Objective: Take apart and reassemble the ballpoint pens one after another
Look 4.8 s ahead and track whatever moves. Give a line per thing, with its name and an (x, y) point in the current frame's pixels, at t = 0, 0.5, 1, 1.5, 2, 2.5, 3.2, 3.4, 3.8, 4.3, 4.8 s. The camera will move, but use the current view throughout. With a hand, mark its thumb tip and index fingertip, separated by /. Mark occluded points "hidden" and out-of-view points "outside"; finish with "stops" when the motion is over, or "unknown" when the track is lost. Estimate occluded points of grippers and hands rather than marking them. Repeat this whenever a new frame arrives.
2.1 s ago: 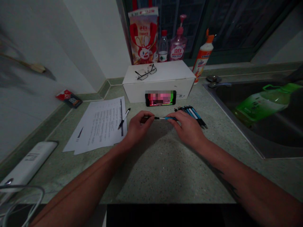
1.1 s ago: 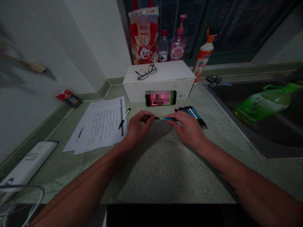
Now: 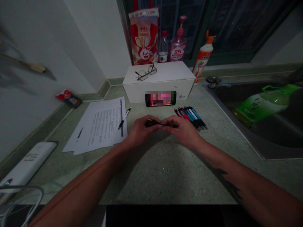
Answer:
blue ballpoint pen: (162, 124) (162, 126) (162, 124) (161, 123) (161, 122) (160, 123) (162, 124) (162, 124) (162, 124) (166, 118) (167, 119)
left hand: (162, 127)/(159, 124) (162, 128)/(159, 126) (161, 126)/(159, 121) (157, 122)/(156, 121) (156, 122)/(156, 122) (156, 122)/(155, 123) (157, 122)/(156, 124) (157, 123)/(156, 123) (157, 124)/(157, 124) (154, 121)/(155, 119) (160, 128)/(160, 124)
right hand: (162, 128)/(163, 126) (162, 131)/(162, 126) (164, 126)/(163, 130) (166, 124)/(163, 127) (166, 125)/(163, 127) (166, 125)/(162, 126) (165, 125)/(162, 126) (166, 125)/(163, 125) (166, 126)/(163, 125) (168, 118)/(169, 117) (173, 112)/(171, 102)

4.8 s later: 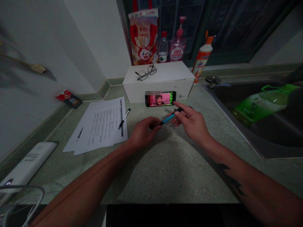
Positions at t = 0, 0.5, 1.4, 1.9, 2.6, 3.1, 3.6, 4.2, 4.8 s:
blue ballpoint pen: (167, 119) (167, 120) (201, 114) (200, 115) stops
white pen barrel: (127, 114) (127, 114) (128, 111) (140, 112) (164, 122) (167, 123) (166, 124) (164, 124) (167, 124)
black pen grip section: (121, 124) (121, 124) hidden hidden (155, 122) stops
left hand: (159, 128)/(160, 124) (160, 128)/(161, 125) (126, 115)/(125, 110) (135, 117)/(136, 115) (154, 123)/(157, 123) (157, 126)/(158, 124) stops
right hand: (173, 112)/(171, 102) (172, 113)/(172, 100) (202, 112)/(201, 110) (177, 113)/(173, 108) (167, 122)/(164, 123) (167, 124)/(164, 124) stops

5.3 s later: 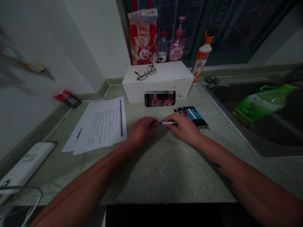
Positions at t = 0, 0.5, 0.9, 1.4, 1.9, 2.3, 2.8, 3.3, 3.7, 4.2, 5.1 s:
thin white ink refill: hidden hidden (161, 122) (159, 120) (159, 120) (159, 120) (164, 124) (164, 121) (166, 116) (167, 125) (163, 132)
left hand: (156, 123)/(158, 125) (159, 128)/(161, 125) (153, 124)/(156, 123) (151, 123)/(154, 123) (151, 123)/(154, 123) (151, 123)/(154, 123) (157, 126)/(161, 125) (154, 124)/(156, 124) (156, 129)/(159, 126) (152, 119)/(153, 121) (160, 128)/(159, 126)
right hand: (166, 124)/(163, 124) (166, 127)/(163, 126) (171, 122)/(169, 122) (171, 123)/(167, 123) (175, 122)/(168, 124) (170, 123)/(166, 122) (165, 126)/(163, 125) (172, 119)/(170, 122) (175, 116)/(173, 119) (172, 123)/(171, 126) (164, 128)/(163, 128)

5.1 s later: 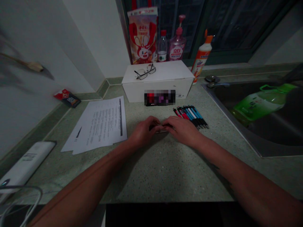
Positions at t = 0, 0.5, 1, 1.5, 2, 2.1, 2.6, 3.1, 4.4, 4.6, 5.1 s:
black pen grip section: (155, 125) (159, 122) (158, 122) (159, 123) (165, 123) (166, 124) (166, 124) (166, 124) (165, 133) (166, 135) (167, 129)
left hand: (160, 128)/(159, 125) (155, 124)/(158, 122) (156, 124)/(158, 123) (156, 124)/(158, 124) (156, 124)/(158, 124) (156, 124)/(158, 124) (158, 124)/(158, 125) (158, 126)/(158, 126) (151, 127)/(153, 127) (152, 127)/(153, 127) (155, 125)/(156, 125)
right hand: (164, 127)/(162, 128) (166, 123)/(166, 124) (165, 122)/(164, 126) (165, 123)/(163, 125) (164, 125)/(164, 124) (163, 126)/(163, 121) (163, 126)/(162, 124) (165, 127)/(164, 124) (164, 135)/(162, 134) (164, 137)/(162, 136) (164, 131)/(163, 129)

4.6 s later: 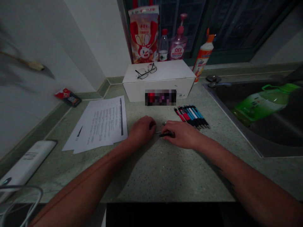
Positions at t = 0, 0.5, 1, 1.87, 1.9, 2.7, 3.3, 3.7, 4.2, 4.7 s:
black pen grip section: (167, 134) (168, 129) (167, 126) stops
left hand: (153, 127)/(154, 126) (156, 124)/(157, 125) (160, 126)/(162, 126) stops
right hand: (165, 137)/(163, 136) (165, 131)/(163, 129) (165, 128)/(164, 127) stops

